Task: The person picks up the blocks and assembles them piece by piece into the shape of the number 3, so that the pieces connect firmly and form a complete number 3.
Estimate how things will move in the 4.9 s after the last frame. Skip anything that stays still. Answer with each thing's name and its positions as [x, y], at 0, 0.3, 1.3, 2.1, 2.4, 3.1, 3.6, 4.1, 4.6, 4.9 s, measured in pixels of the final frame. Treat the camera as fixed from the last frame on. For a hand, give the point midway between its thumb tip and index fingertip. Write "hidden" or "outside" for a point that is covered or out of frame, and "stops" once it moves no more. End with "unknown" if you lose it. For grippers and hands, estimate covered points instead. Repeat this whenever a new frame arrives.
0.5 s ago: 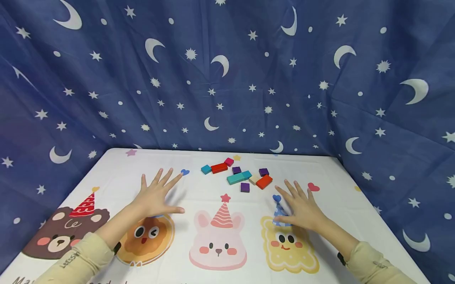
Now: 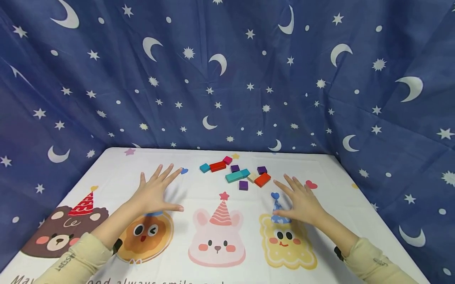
left hand: [182, 188] [182, 187] [189, 183] [194, 179] [198, 179] [211, 178] [216, 176] [226, 175] [231, 176] [231, 176]
right hand: [274, 196] [274, 192] [272, 188] [269, 182] [266, 179] [260, 174] [253, 173] [248, 172] [244, 173] [243, 174]

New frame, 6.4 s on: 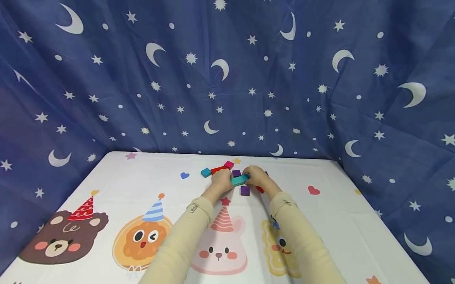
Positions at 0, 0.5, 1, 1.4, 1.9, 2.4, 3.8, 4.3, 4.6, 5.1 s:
long teal block: [238, 181] [232, 178] [229, 177] [223, 179] [216, 186] [213, 192] [216, 200] stops
small blue block: [247, 177] [247, 173] [249, 170] [248, 174] [244, 185] [235, 192] [229, 201] stops
left hand: [232, 184] [229, 180] [226, 180] [219, 183] [212, 189] [210, 194] [213, 201] stops
right hand: [243, 179] [245, 174] [246, 171] [245, 175] [242, 185] [233, 193] [227, 202] stops

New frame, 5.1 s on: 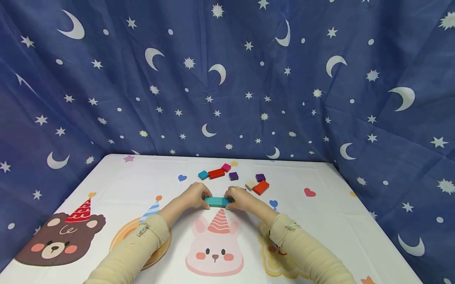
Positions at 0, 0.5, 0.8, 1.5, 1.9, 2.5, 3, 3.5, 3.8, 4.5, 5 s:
right hand: [225, 204] [224, 204] [224, 203] [226, 200] [229, 197] [239, 194] [245, 193] stops

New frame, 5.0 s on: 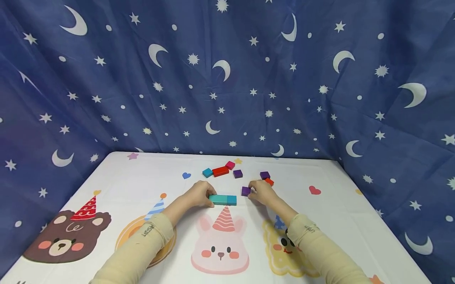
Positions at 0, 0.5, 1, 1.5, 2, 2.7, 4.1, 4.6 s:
right hand: [248, 193] [248, 192] [247, 192] [247, 191] [242, 191] [240, 191] [237, 192] [236, 193]

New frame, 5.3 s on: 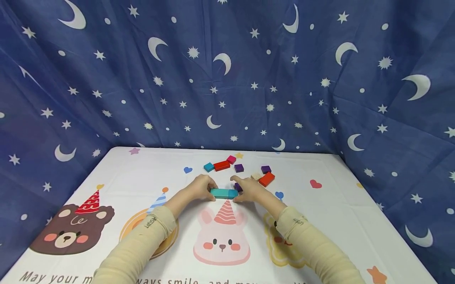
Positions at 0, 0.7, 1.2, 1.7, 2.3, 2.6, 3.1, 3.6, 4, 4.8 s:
right hand: [231, 191] [230, 195] [231, 190] [240, 187] [241, 170] stops

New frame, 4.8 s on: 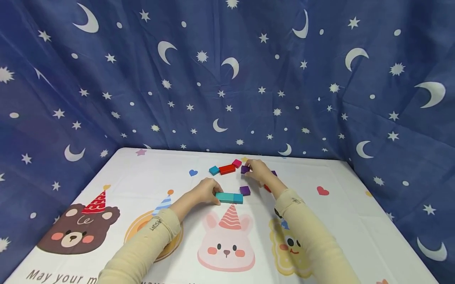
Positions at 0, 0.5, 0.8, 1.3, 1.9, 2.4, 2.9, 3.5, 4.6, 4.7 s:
small purple block: [245, 170] [247, 170] [248, 170] [249, 182] [251, 199] [250, 206] [247, 208] stops
right hand: [245, 171] [246, 172] [247, 174] [247, 183] [250, 199] [248, 206] [245, 210] stops

